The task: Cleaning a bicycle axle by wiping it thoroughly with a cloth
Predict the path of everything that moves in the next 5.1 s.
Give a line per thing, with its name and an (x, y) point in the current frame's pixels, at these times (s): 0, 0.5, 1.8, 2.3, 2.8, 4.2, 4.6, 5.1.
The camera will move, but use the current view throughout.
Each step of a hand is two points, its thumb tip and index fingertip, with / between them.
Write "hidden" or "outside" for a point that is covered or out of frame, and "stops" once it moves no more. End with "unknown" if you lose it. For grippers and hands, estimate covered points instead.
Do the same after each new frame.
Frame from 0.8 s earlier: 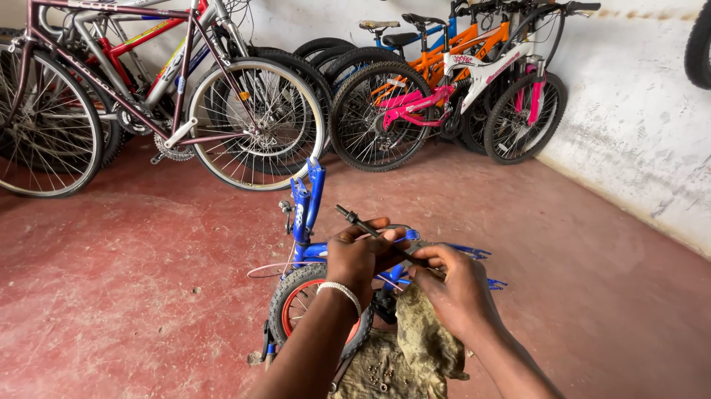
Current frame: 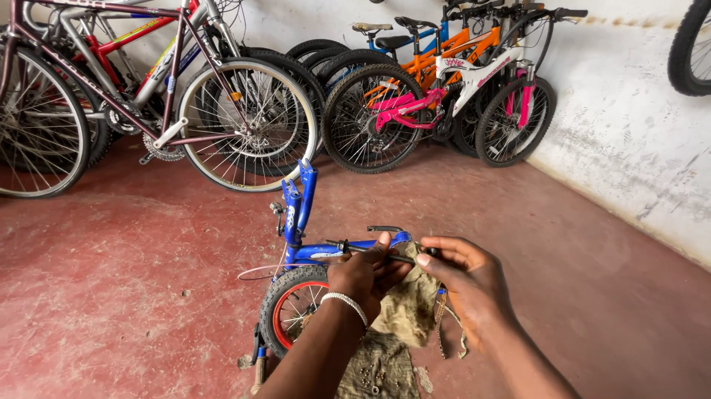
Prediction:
stained yellowish wiping cloth: (409, 301) (400, 312) (409, 343) (414, 349) (414, 353) (418, 358) stops
left hand: (389, 235)/(392, 246) (396, 238)/(393, 248) (380, 222)/(384, 236) (381, 223)/(376, 236) (383, 226)/(380, 235) (380, 231)/(378, 232) (382, 229)/(383, 224) (379, 232)/(376, 230)
right hand: (418, 261)/(421, 243) (414, 257)/(421, 251) (419, 247)/(413, 243) (408, 262)/(416, 243) (409, 263)/(415, 248) (410, 259)/(412, 247) (428, 243)/(394, 279) (423, 240)/(405, 280)

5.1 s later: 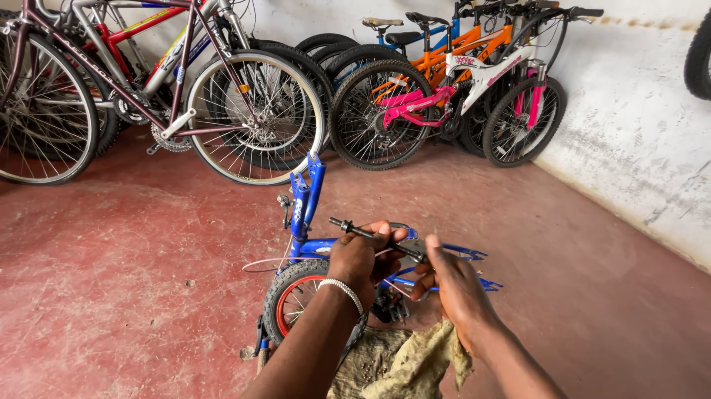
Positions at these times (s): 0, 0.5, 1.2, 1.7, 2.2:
black threaded bicycle axle: (384, 242) (381, 235) (391, 244) (417, 264) (442, 268)
left hand: (388, 227)/(386, 225) (385, 222)/(382, 220) (393, 229)/(399, 232) (426, 273)/(420, 251) (477, 308)/(466, 290)
right hand: (433, 236)/(414, 276) (416, 244)/(405, 288) (448, 229)/(415, 275) (438, 254)/(426, 270) (486, 236)/(464, 257)

